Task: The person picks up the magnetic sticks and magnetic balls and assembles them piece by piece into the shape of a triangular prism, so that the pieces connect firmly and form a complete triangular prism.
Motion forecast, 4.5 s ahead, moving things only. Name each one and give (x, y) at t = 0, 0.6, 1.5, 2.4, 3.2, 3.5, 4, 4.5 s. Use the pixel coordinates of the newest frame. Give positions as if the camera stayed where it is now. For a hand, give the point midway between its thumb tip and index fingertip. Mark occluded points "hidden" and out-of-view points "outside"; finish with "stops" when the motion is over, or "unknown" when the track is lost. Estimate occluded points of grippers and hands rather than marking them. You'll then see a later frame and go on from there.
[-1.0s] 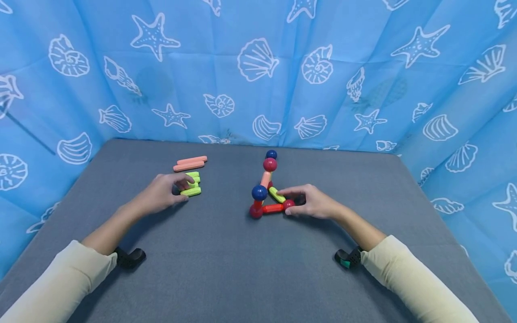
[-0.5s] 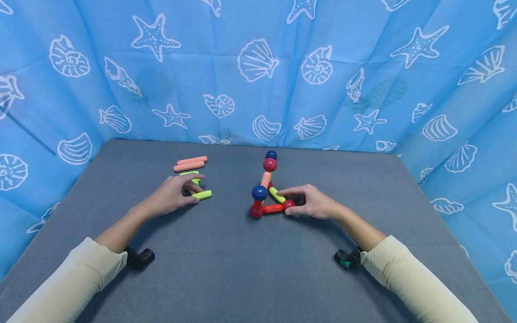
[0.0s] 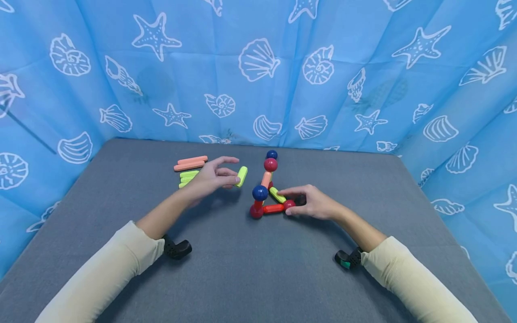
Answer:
short lime green magnetic stick: (242, 177) (267, 178) (266, 176) (263, 167) stops
short lime green magnetic stick: (183, 185) (183, 185) (183, 185) (183, 185) (183, 185) (193, 188) (239, 202) (267, 198)
left hand: (244, 170) (267, 168) (265, 200) (250, 182) (196, 182) (198, 187) (243, 202) (272, 200)

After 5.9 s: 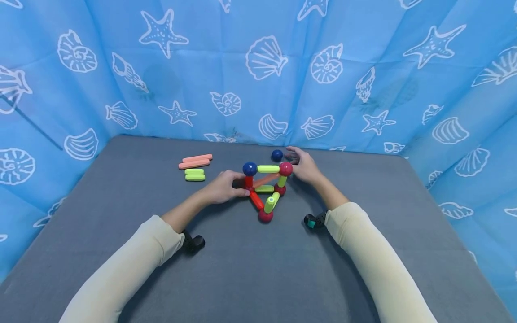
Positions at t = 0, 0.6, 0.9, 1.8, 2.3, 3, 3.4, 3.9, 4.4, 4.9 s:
long salmon pink magnetic stick: (194, 164) (194, 164) (194, 164) (194, 164) (194, 164) (194, 164) (194, 164) (194, 164) (196, 159) (233, 184)
dark blue magnetic ball: (277, 155) (279, 155) (287, 143) (272, 196) stops
left hand: (256, 188) (256, 189) (256, 189) (256, 189) (256, 189) (255, 188) (224, 166) (185, 157) (189, 146) (226, 168)
right hand: (290, 156) (286, 150) (294, 141) (278, 194) (294, 177) (283, 188) stops

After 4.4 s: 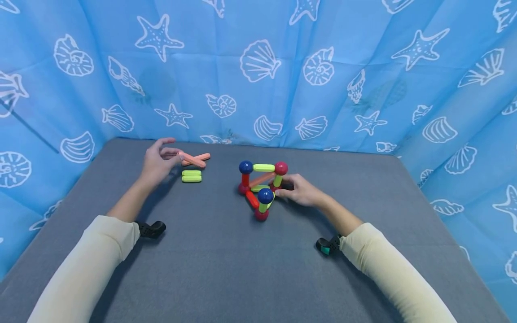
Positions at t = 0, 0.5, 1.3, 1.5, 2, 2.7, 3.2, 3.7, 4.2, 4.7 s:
short lime green magnetic stick: (191, 179) (191, 179) (191, 179) (191, 179) (191, 179) (191, 179) (199, 180) (236, 184) (252, 184) (256, 181)
long salmon pink magnetic stick: (192, 160) (229, 184) (251, 192) stops
left hand: (185, 147) (222, 168) (250, 170) (252, 170) (250, 174) (195, 175) (201, 175) (233, 173) (249, 167) (257, 167)

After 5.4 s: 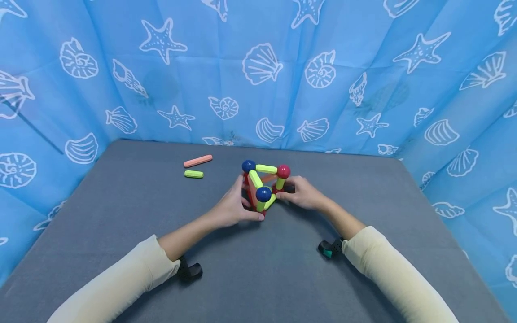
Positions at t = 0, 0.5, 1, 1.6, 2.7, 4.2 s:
short lime green magnetic stick: (267, 169) (276, 171) (279, 173) stops
short lime green magnetic stick: (261, 205) (250, 194) (249, 190) stops
short lime green magnetic stick: (256, 179) (259, 171) (262, 169) stops
long salmon pink magnetic stick: (253, 192) (260, 182) stops
long salmon pink magnetic stick: (198, 161) (198, 161) (198, 161) (198, 161) (199, 159) (263, 198)
dark blue magnetic ball: (263, 194) (251, 184) (250, 178) stops
left hand: (261, 192) (259, 190) (258, 191) (234, 179) (194, 153) (254, 179)
right hand: (280, 192) (287, 202) (285, 182) (277, 182) stops

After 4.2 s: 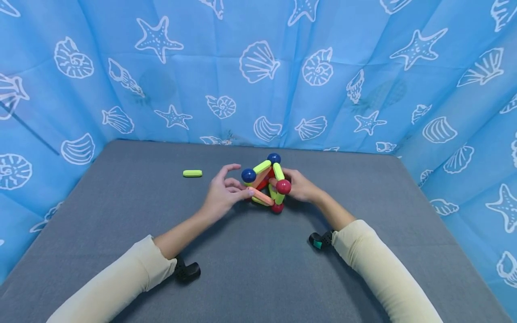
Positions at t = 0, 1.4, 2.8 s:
short lime green magnetic stick: (192, 173) (192, 173) (265, 179)
left hand: (252, 178) (203, 168) (266, 175)

